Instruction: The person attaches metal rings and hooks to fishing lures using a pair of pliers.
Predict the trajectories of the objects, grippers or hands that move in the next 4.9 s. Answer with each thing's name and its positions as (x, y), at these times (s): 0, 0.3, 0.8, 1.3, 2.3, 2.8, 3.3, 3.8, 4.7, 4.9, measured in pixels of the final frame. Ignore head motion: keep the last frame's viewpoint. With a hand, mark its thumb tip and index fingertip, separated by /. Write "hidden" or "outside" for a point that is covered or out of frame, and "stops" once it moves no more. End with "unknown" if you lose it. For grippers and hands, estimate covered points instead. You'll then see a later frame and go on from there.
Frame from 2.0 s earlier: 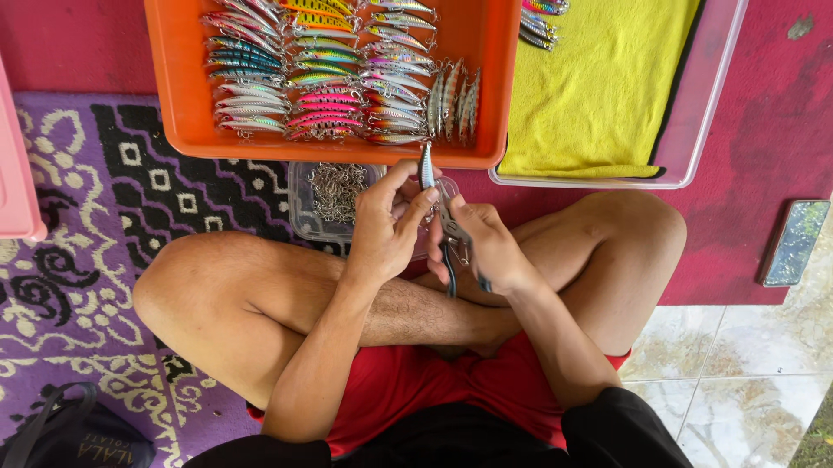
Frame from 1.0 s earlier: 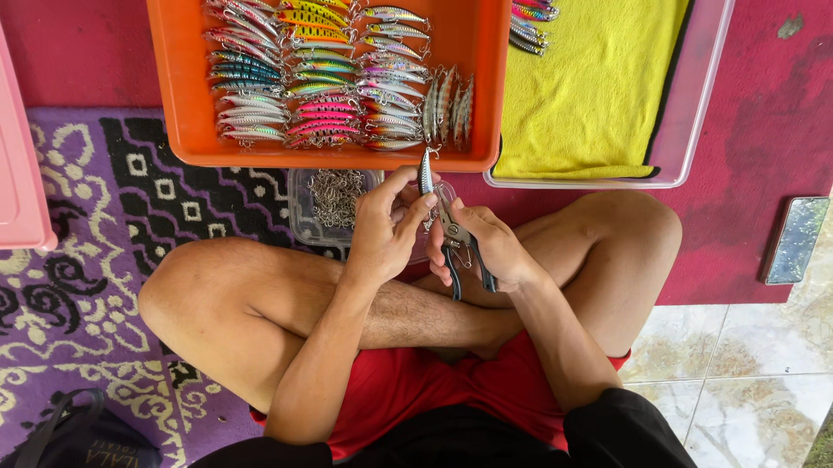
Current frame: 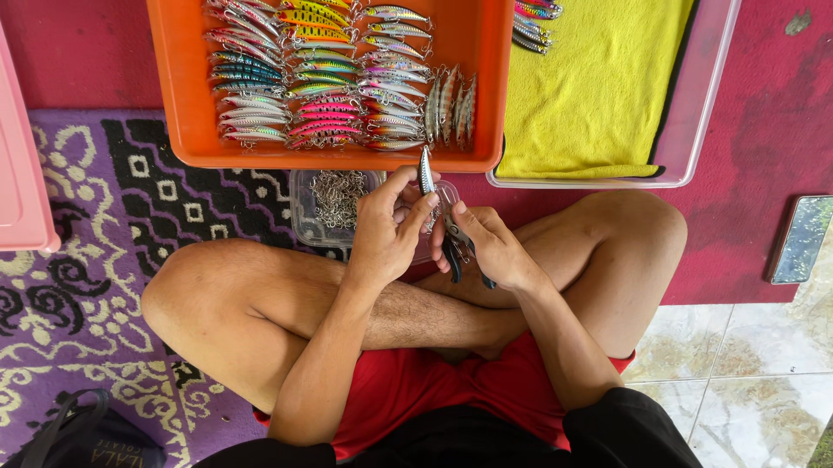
metal pliers with dark handles: (454, 234) (477, 197) (488, 200) (485, 199) (485, 205) (545, 173) (575, 51) (476, 219) (460, 252) (462, 255)
silver lure with dark back: (426, 172) (412, 148) (392, 42) (400, 27) (405, 46) (396, 45) stops
silver lure with dark back: (528, 44) (528, 44) (528, 44) (528, 44) (528, 44) (528, 44) (538, 45) (402, 157) (384, 179) (393, 181)
left hand: (435, 196)/(439, 174) (400, 176)/(399, 157) (390, 58)/(391, 31) (383, 21)/(392, 18) (410, 50)/(415, 21) (437, 181)/(439, 147) (408, 164)/(399, 151) (415, 168)/(427, 136) (405, 167)/(410, 156) (420, 176)/(423, 161)
right hand: (452, 200)/(432, 244) (481, 185)/(480, 224) (489, 192)/(494, 230) (486, 192)/(483, 229) (481, 201)/(483, 235) (517, 184)/(508, 174) (560, 51)/(568, 40) (442, 230)/(448, 214) (437, 262)/(452, 244) (454, 265)/(465, 246)

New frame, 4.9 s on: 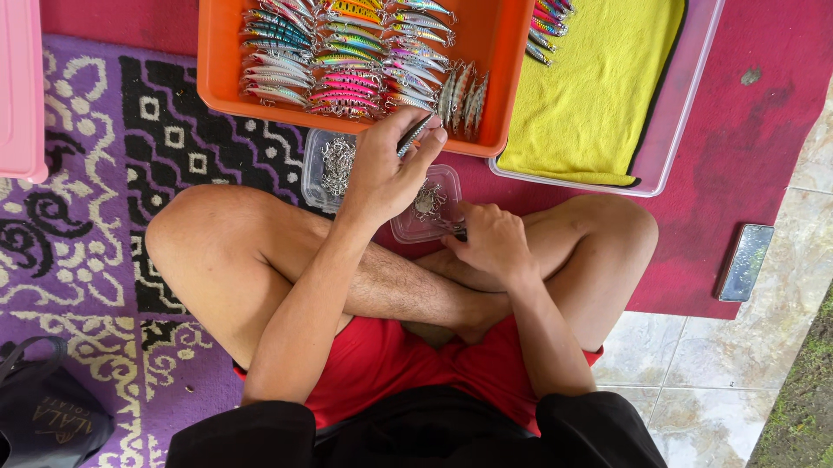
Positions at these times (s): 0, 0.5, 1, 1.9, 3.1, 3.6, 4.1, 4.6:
metal pliers with dark handles: (457, 230) (446, 221) (453, 225) (499, 217) (513, 185) (515, 183) (514, 193) (506, 203)
silver lure with dark back: (414, 135) (415, 137) (416, 137) (427, 167) (444, 164) stops
small metal treble hook with ring: hidden hidden hidden (445, 207) (481, 180) (479, 175) (482, 175) (489, 185)
left hand: (443, 128)/(444, 119) (445, 133)/(446, 124) (446, 139)/(447, 130) (446, 194)/(470, 159) (479, 186)/(477, 152) (484, 181)/(476, 132) (479, 173)/(474, 128) (484, 184)/(475, 142)
right hand: (448, 239)/(460, 223) (452, 233)/(449, 222) (454, 236)/(452, 218) (480, 235)/(485, 207) (488, 184)/(507, 170) (486, 187)/(504, 174) (489, 184)/(511, 178) (496, 175)/(500, 184)

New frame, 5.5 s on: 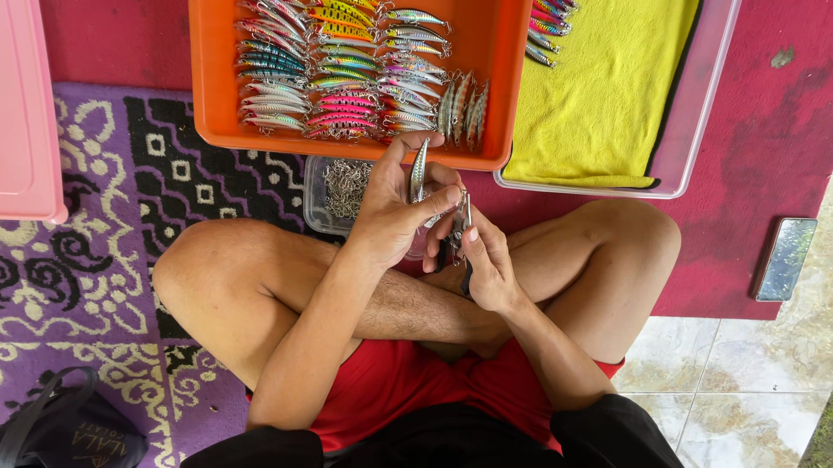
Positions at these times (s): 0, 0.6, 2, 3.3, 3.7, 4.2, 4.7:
metal pliers with dark handles: (461, 227) (460, 228) (471, 217) (485, 205) (486, 222) (475, 198) (465, 192)
silver lure with dark back: (418, 172) (420, 172) (441, 195) (444, 195) (440, 196) (440, 184) (432, 186)
small metal treble hook with ring: (462, 191) (462, 192) (473, 176) (478, 173) (483, 175) (464, 172) (457, 167)
left hand: (463, 196)/(440, 141) (463, 194)/(445, 143) (456, 187)/(472, 173) (458, 179)/(481, 172) (459, 179)/(484, 173) (452, 179)/(471, 154) (444, 180)/(453, 156)
right hand: (470, 226)/(431, 238) (472, 225)/(435, 237) (478, 206)/(446, 224) (490, 209)/(484, 219) (492, 205)/(466, 239) (477, 204)/(473, 207) (469, 199)/(467, 216)

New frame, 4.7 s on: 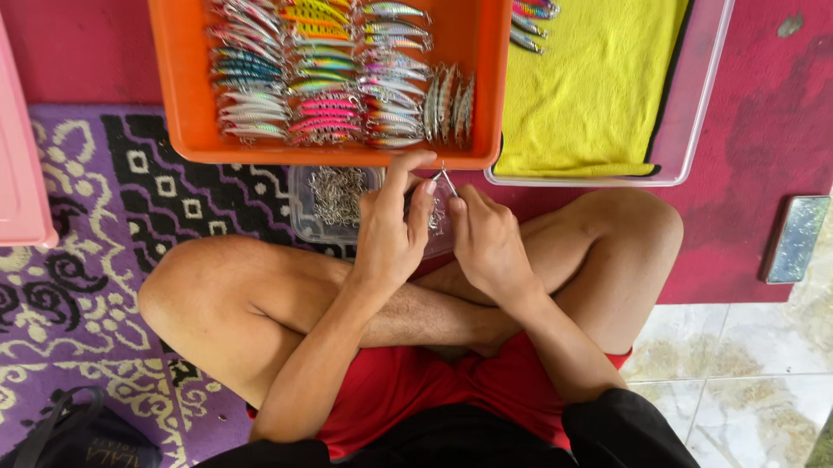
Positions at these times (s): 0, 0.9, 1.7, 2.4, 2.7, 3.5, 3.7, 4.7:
metal pliers with dark handles: (453, 190) (467, 217) (460, 251) (438, 236) (459, 243) (473, 240) (478, 239) (488, 197)
silver lure with dark back: (414, 190) hidden (395, 195) (396, 189) (408, 204) (411, 200) (412, 200) (414, 188)
small metal treble hook with ring: hidden hidden hidden hidden (422, 231) (433, 226) (436, 224) (452, 201)
left hand: (427, 182)/(434, 156) (389, 170)/(402, 156) (406, 196)/(396, 154) (403, 195)/(396, 149) (415, 221)/(424, 168) (426, 220)/(432, 163) (429, 220)/(433, 159) (443, 201)/(422, 146)
right hand: (457, 198)/(457, 215) (447, 223)/(464, 215) (429, 259)/(442, 256) (431, 247)/(453, 236) (447, 253)/(462, 240) (461, 248)/(476, 237) (465, 247)/(481, 236) (456, 204)/(472, 200)

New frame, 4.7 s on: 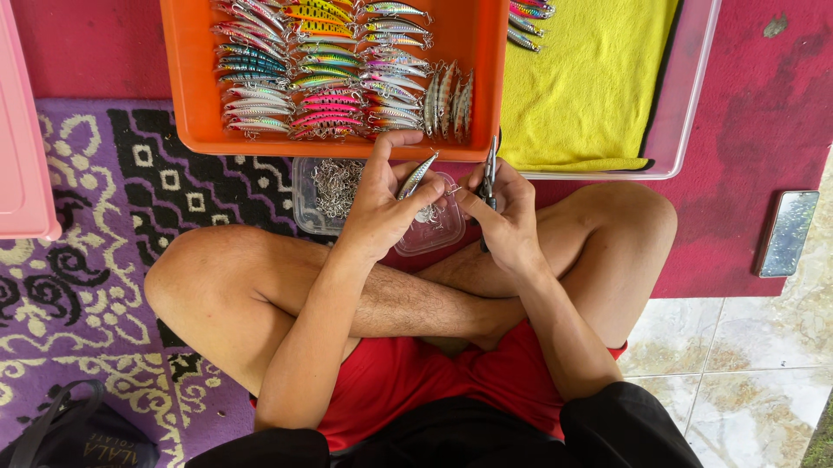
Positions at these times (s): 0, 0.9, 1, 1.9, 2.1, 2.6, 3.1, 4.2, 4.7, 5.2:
metal pliers with dark handles: (488, 186) (497, 194) (500, 193) (456, 213) (440, 208) (443, 206) (451, 207) (459, 208) (466, 212) (467, 206)
silver lure with dark back: (416, 177) (423, 177) (426, 177) (408, 163) (406, 164) (398, 165) (386, 159) (443, 165) stops
small metal treble hook with ring: (435, 151) (437, 145) hidden hidden hidden hidden hidden (450, 131) (454, 136) (456, 139)
small metal treble hook with ring: (453, 190) (457, 186) (459, 189) (435, 166) (437, 167) (437, 165) (458, 162) (455, 180) stops
left hand: (445, 189)/(424, 136) (460, 193)/(432, 120) (461, 197)/(436, 120) (439, 167)/(403, 128) (434, 167)/(402, 137) (437, 166)/(398, 137) (396, 150)/(394, 142) (454, 201)/(456, 181) (450, 191)/(454, 168) (449, 190)/(453, 166)
right hand: (457, 194)/(473, 189) (456, 197)/(477, 195) (456, 199)/(479, 197) (447, 212)/(418, 228) (449, 205)/(421, 223) (448, 199)/(418, 216) (461, 190)/(432, 218) (462, 198)/(441, 227) (469, 201)/(453, 239) (471, 208)/(466, 242)

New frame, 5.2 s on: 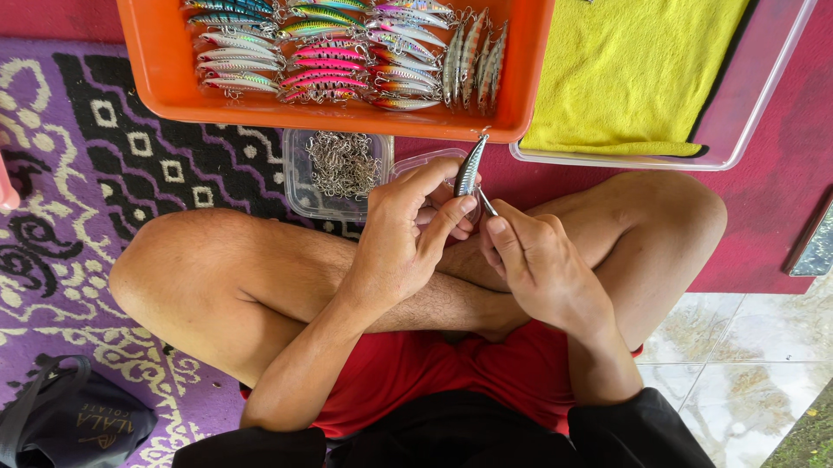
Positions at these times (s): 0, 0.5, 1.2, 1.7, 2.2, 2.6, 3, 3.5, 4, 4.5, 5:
metal pliers with dark handles: (489, 211) (494, 240) (473, 191) (488, 232) (487, 228) (487, 229) (474, 196) (480, 194) (483, 187) outside (646, 68)
silver lure with dark back: (469, 169) (466, 159) (454, 158) (465, 159) (463, 159) (468, 165) (439, 145) outside outside outside outside
silver lure with dark back: outside outside outside outside outside outside outside outside outside outside (592, 24)
small metal treble hook with ring: (484, 131) (473, 119) (466, 114) (472, 122) (471, 125) (465, 124) hidden hidden hidden hidden hidden
left hand: (471, 196)/(477, 164) (468, 192)/(474, 160) (456, 182)/(464, 154) (466, 178)/(472, 156) (465, 180)/(473, 153) (465, 182)/(475, 156) (431, 165)/(433, 136) outside outside outside (532, 35)/(538, 33)
right hand: (494, 215)/(485, 254) (505, 206)/(485, 263) (473, 202)/(478, 213) (490, 195)/(460, 252) (494, 190)/(470, 251) (493, 193)/(469, 252) (469, 190)/(467, 229) (475, 197)/(484, 206) (478, 198)/(489, 202) outside (592, 75)/(610, 73)

